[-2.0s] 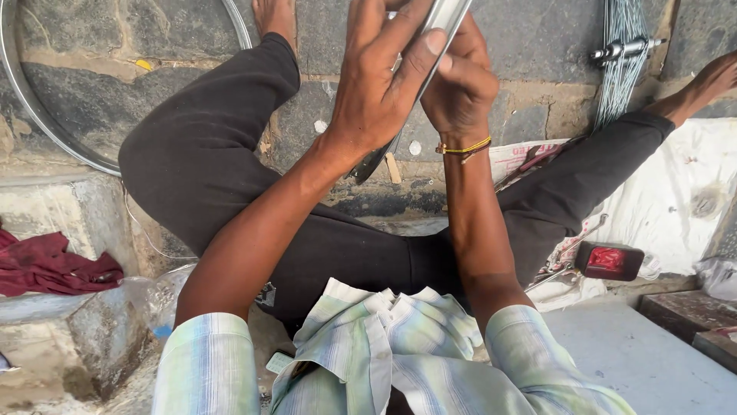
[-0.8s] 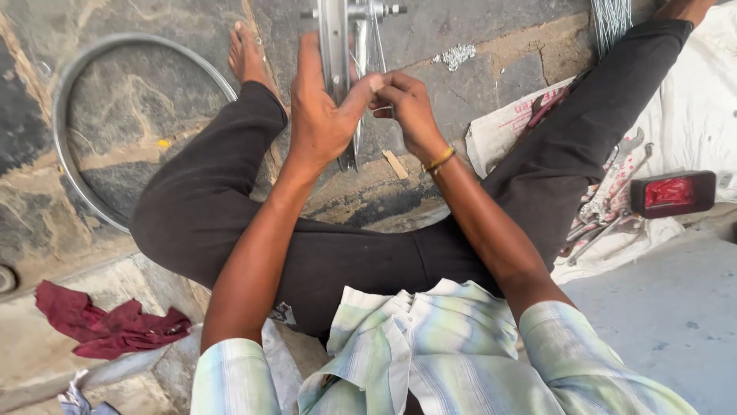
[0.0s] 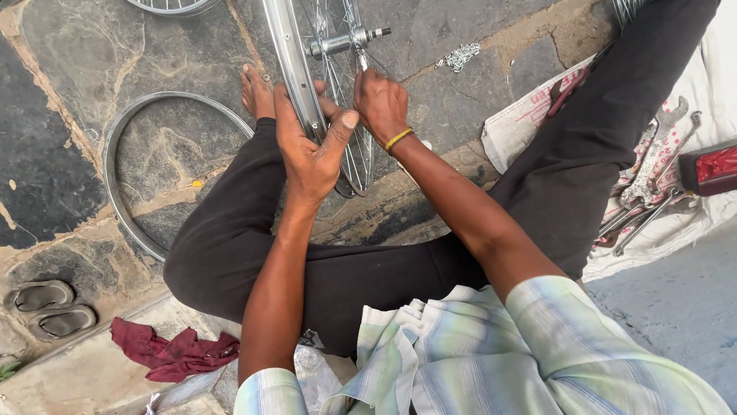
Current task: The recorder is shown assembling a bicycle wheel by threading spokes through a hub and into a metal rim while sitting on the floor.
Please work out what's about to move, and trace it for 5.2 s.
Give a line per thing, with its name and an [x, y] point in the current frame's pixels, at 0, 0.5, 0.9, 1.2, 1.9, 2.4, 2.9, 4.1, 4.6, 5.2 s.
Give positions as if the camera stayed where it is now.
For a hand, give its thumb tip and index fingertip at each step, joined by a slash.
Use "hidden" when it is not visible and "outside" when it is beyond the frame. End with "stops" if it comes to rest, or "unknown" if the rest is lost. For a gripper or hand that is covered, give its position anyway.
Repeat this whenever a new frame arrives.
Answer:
partly spoked silver bicycle wheel: [322, 58] [333, 63] [339, 67] [335, 53] [323, 77] [300, 112] [294, 111] [310, 101] [298, 87] [291, 53]
left hand: [352, 112]/[319, 86] [368, 127]/[356, 91] [371, 130]/[338, 97] [374, 142]/[340, 108] [369, 147]/[343, 124] [371, 153]/[340, 128] [365, 149]/[335, 122] [307, 133]/[296, 94] [343, 160]/[298, 126] [341, 141]/[310, 115]
right hand: [361, 76]/[368, 90] [345, 111]/[337, 64] [442, 86]/[449, 81] [446, 82]/[459, 81] [467, 89]/[473, 85] [327, 140]/[299, 109] [323, 133]/[305, 95] [332, 132]/[304, 110] [420, 1]/[419, 3] [437, 80]/[445, 74]

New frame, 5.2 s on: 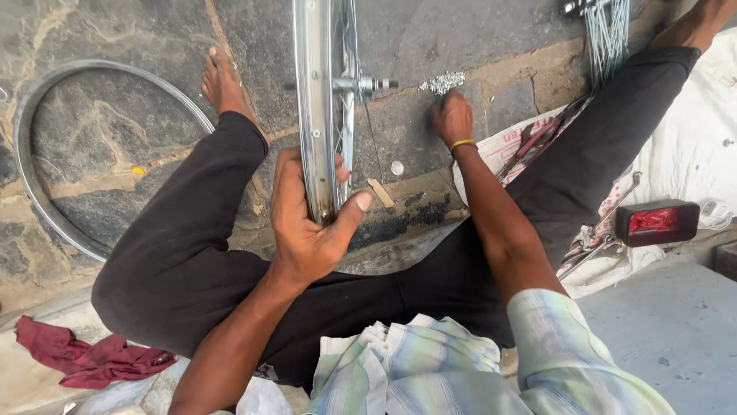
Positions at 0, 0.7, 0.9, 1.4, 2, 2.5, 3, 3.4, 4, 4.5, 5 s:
partly spoked silver bicycle wheel: [325, 90] [349, 148] [346, 138] [328, 151] [346, 134] [323, 157] [318, 157] [320, 156] [343, 119] [332, 99] [340, 113]
left hand: [366, 193]/[336, 161] [391, 203]/[367, 152] [395, 189]/[362, 145] [401, 193]/[373, 158] [351, 181]/[341, 143] [330, 168]/[312, 117] [323, 167]/[308, 115] [322, 159]/[307, 112] [374, 194]/[333, 136] [383, 192]/[337, 132] [383, 183]/[352, 118]
right hand: [436, 104]/[445, 99] [386, 132]/[386, 119] [412, 149]/[407, 138] [361, 193]/[353, 162] [393, 140]/[394, 131] [344, 171]/[321, 123] [333, 159]/[304, 117] [346, 153]/[318, 118] [375, 148]/[367, 132] [362, 87]/[368, 94] [368, 145]/[372, 119]

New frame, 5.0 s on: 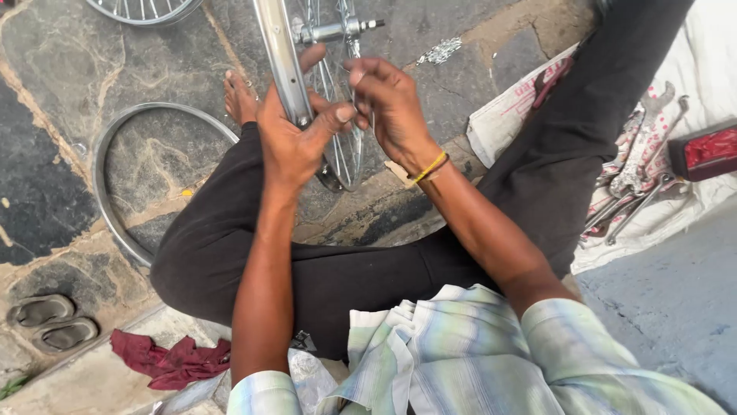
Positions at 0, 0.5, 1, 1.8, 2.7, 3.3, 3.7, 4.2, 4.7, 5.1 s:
partly spoked silver bicycle wheel: [309, 52] [310, 33] outside [291, 74] [286, 84] [300, 70] [307, 60] [299, 57] [307, 40] [307, 22]
left hand: [348, 96]/[311, 44] [351, 96]/[310, 69] [353, 81]/[331, 60] [366, 96]/[327, 76] [365, 98]/[328, 77] [299, 69]/[286, 37] [301, 69]/[290, 37] [308, 79]/[266, 32] [347, 97]/[329, 64] [354, 109]/[317, 78]
right hand: [348, 88]/[350, 66] [443, 58]/[452, 51] [435, 49]/[443, 45] [322, 90]/[303, 52] [313, 94]/[288, 60] [339, 78]/[308, 39] [336, 54]/[318, 60] [337, 46]/outside [327, 84]/[319, 33] [437, 46]/[435, 37]

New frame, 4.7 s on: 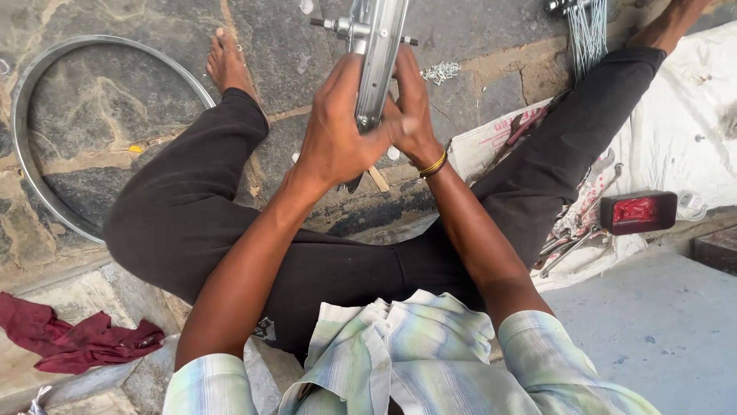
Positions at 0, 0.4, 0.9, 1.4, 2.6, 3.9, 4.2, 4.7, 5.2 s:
partly spoked silver bicycle wheel: [374, 48] [386, 33] [385, 38] [357, 80] [370, 71] [368, 54] [364, 56] [352, 55] [347, 52]
left hand: [408, 111]/[394, 76] [405, 124]/[382, 86] [424, 116]/[389, 86] [431, 126]/[401, 90] [378, 77]/[367, 32] [375, 79]/[374, 91] [406, 113]/[377, 49] [394, 98]/[360, 45] [390, 104]/[356, 54]
right hand: [372, 93]/[377, 45] [449, 87]/[449, 79] [450, 28]/[448, 25] [397, 105]/[389, 83] [407, 86]/[383, 45] [390, 96]/[386, 90] [371, 90]/[375, 59] [373, 92]/[382, 92] [360, 86]/[369, 87]

